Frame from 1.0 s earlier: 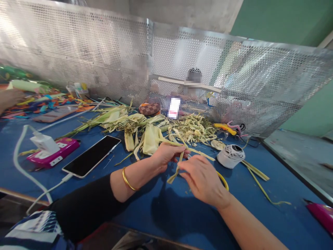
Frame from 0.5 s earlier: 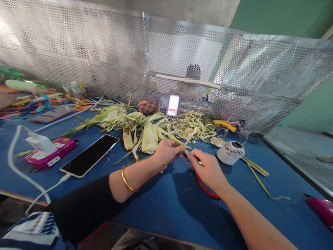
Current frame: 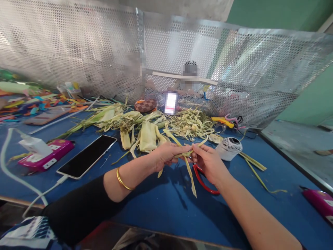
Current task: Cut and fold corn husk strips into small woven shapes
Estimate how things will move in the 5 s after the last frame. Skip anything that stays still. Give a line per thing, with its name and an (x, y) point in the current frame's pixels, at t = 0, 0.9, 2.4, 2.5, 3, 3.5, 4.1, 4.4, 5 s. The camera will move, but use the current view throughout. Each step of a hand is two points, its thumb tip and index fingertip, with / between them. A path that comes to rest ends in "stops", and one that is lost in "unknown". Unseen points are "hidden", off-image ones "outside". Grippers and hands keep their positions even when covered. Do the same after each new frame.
woven corn husk strips: (186, 153) (187, 158) (185, 147) (184, 148) (185, 149) (183, 148) (184, 146) (189, 153) (192, 164)
left hand: (195, 149)/(188, 157) (196, 166)/(186, 174) (188, 146)/(189, 151) (188, 147)/(188, 149) (189, 149)/(189, 149) (187, 144)/(183, 150) (186, 140)/(186, 150) (194, 149)/(184, 161) (198, 166)/(193, 174)
right hand: (191, 145)/(192, 152) (185, 153)/(187, 158) (195, 150)/(189, 148) (188, 158)/(180, 155) (184, 163)/(180, 168) (187, 151)/(190, 160) (196, 146)/(196, 162) (193, 146)/(191, 154) (195, 149)/(196, 153)

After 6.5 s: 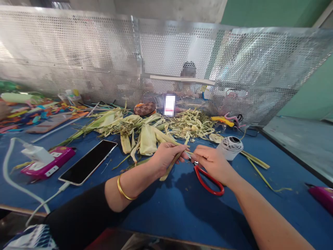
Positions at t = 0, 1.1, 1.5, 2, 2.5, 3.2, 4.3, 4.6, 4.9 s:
woven corn husk strips: (186, 150) (188, 145) (184, 146) (184, 149) (186, 147) (184, 149) (184, 154) (178, 150) (176, 148)
left hand: (188, 146)/(189, 154) (186, 142)/(191, 144) (187, 145)/(187, 146) (185, 145)/(185, 152) (179, 138)/(179, 143) (187, 147)/(185, 154) (185, 157)/(188, 159) (181, 143)/(185, 149) (177, 145)/(183, 144)
right hand: (190, 154)/(194, 166) (195, 149)/(193, 152) (190, 155)/(186, 156) (190, 155)/(189, 161) (192, 151)/(193, 158) (187, 158)/(191, 167) (191, 156)/(189, 160) (185, 160)/(183, 162) (181, 161)/(184, 165)

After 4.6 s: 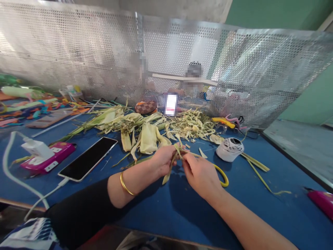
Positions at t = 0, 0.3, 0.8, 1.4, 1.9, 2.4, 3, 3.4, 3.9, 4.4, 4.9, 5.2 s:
woven corn husk strips: (178, 150) (176, 148) (180, 151) (187, 153) (188, 152) (184, 150) (190, 150) (191, 153) (184, 148) (188, 151) stops
left hand: (182, 143)/(185, 149) (178, 145)/(183, 144) (187, 151)/(188, 154) (190, 149)/(189, 154) (188, 151)/(190, 152) (187, 147)/(183, 148) (194, 156)/(191, 159) (197, 160)/(194, 163) (186, 150)/(182, 150) (189, 153)/(187, 153) stops
right hand: (185, 160)/(183, 162) (181, 161)/(184, 165) (179, 165)/(176, 166) (189, 151)/(190, 157) (191, 149)/(192, 155) (187, 152)/(189, 155) (195, 148)/(194, 155) (193, 149)/(198, 158) (190, 154)/(190, 151) (196, 145)/(193, 151) (192, 151)/(193, 158) (191, 150)/(193, 159)

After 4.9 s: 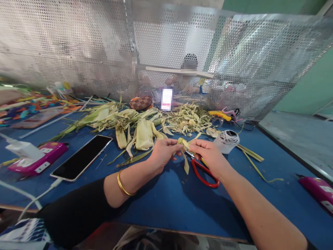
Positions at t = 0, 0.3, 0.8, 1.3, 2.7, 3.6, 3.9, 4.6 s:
woven corn husk strips: (184, 144) (184, 145) (185, 146) (191, 155) (186, 151) (182, 145) (181, 145) (179, 141)
left hand: (184, 146)/(183, 148) (184, 147)/(184, 149) (185, 149)/(188, 150) (190, 159)/(192, 162) (193, 156)/(188, 162) (189, 147)/(182, 153) (186, 145)/(183, 150) (180, 136)/(181, 143)
right hand: (188, 145)/(189, 152) (187, 145)/(189, 153) (187, 144)/(186, 146) (188, 145)/(191, 152) (189, 145)/(188, 149) (177, 158)/(176, 159) (175, 162)/(179, 167) (184, 155)/(183, 146)

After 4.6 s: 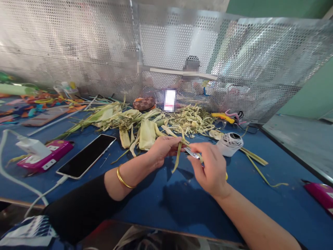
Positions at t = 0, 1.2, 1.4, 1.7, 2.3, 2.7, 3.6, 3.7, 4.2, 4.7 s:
woven corn husk strips: (183, 142) (188, 150) (188, 152) (189, 155) (191, 155) (190, 150) (184, 145) stops
left hand: (184, 137)/(185, 144) (199, 156)/(186, 160) (194, 156)/(186, 162) (196, 159)/(187, 167) (198, 161)/(195, 167) (193, 146)/(191, 156) (187, 144)/(187, 147) (189, 147)/(188, 148) (184, 140)/(184, 145) (185, 142)/(185, 148)
right hand: (188, 156)/(187, 147) (191, 145)/(193, 149) (192, 143)/(194, 148) (190, 146)/(193, 154) (194, 144)/(195, 151) (193, 142)/(193, 149) (183, 159)/(176, 156) (183, 158)/(179, 158) (189, 150)/(187, 141) (190, 145)/(189, 159)

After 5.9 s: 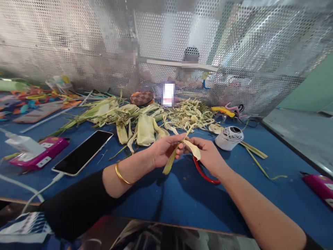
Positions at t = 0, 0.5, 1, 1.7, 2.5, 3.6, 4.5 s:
woven corn husk strips: (185, 141) (185, 141) (187, 145) (184, 143) (193, 137) (187, 148) (184, 144)
left hand: (186, 135)/(185, 141) (185, 135)/(181, 143) (188, 137)/(187, 148) (188, 142)/(186, 149) (183, 137)/(187, 133) (191, 145)/(189, 151) unknown
right hand: (183, 146)/(185, 150) (182, 146)/(186, 154) (190, 138)/(190, 145) (184, 147)/(190, 155) (197, 136)/(194, 141) (191, 142)/(192, 148) (178, 159)/(174, 166)

